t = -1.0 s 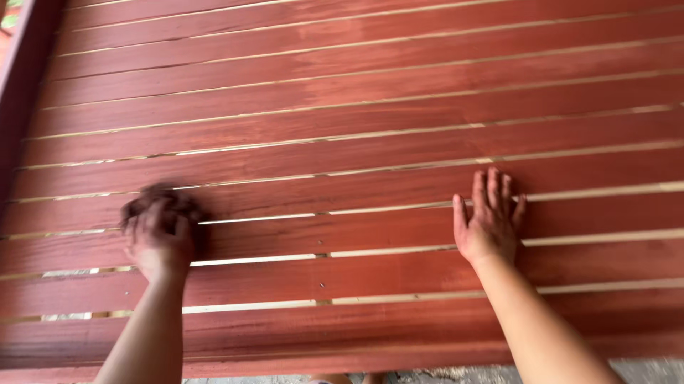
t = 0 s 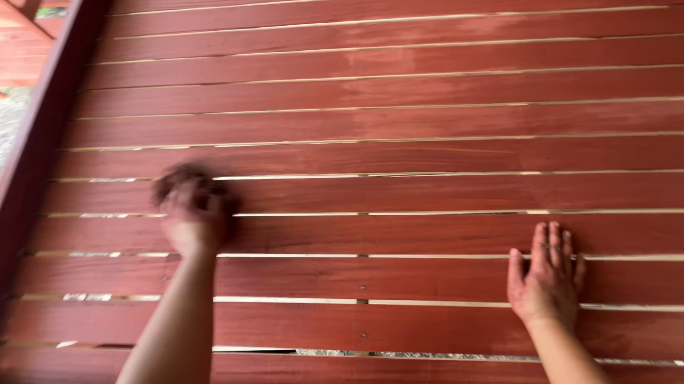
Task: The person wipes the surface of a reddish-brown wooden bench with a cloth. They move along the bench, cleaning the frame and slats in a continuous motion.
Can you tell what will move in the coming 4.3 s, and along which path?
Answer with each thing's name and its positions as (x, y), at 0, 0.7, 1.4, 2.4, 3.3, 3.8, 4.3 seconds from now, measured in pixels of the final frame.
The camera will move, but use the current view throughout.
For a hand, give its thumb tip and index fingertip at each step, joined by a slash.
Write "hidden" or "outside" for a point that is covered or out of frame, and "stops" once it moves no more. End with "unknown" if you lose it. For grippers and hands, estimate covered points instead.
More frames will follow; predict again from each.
dark reddish-brown cloth: (192, 192) (485, 160) (410, 135) (393, 106) (251, 121) (540, 102) (228, 150)
left hand: (224, 192)/(206, 174) (476, 195)/(491, 167) (415, 164)/(425, 136) (402, 132)/(408, 108) (278, 127)/(264, 110) (530, 131)/(548, 111) (257, 155)/(241, 128)
right hand: (514, 250)/(544, 221) (509, 258)/(540, 230) (512, 206)/(539, 179) (507, 205)/(536, 179) (503, 206)/(534, 179) (505, 208)/(536, 182) (500, 203)/(530, 177)

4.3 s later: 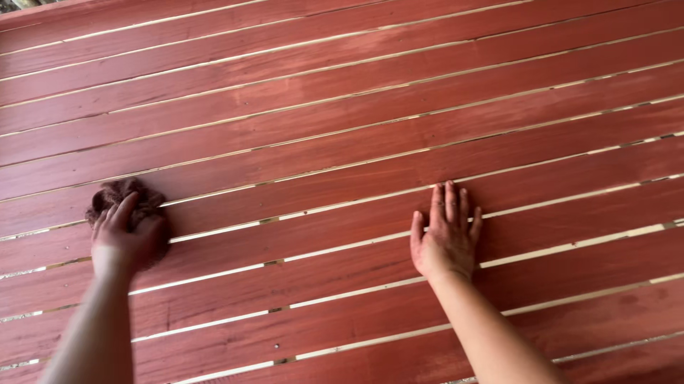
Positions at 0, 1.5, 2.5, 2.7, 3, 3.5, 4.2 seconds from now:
dark reddish-brown cloth: (128, 213) (154, 254) (612, 189) (513, 212) (350, 275) (541, 268) (504, 298)
left hand: (164, 211)/(140, 186) (196, 268)/(167, 240) (608, 236)/(628, 207) (508, 258)/(528, 226) (348, 321)/(368, 282) (544, 304)/(573, 278) (494, 334)/(521, 307)
right hand: (418, 214)/(442, 182) (545, 257)/(567, 233) (641, 245)/(662, 220) (619, 274)/(643, 248) (629, 308)/(661, 286) (645, 336)/outside (642, 333)/outside

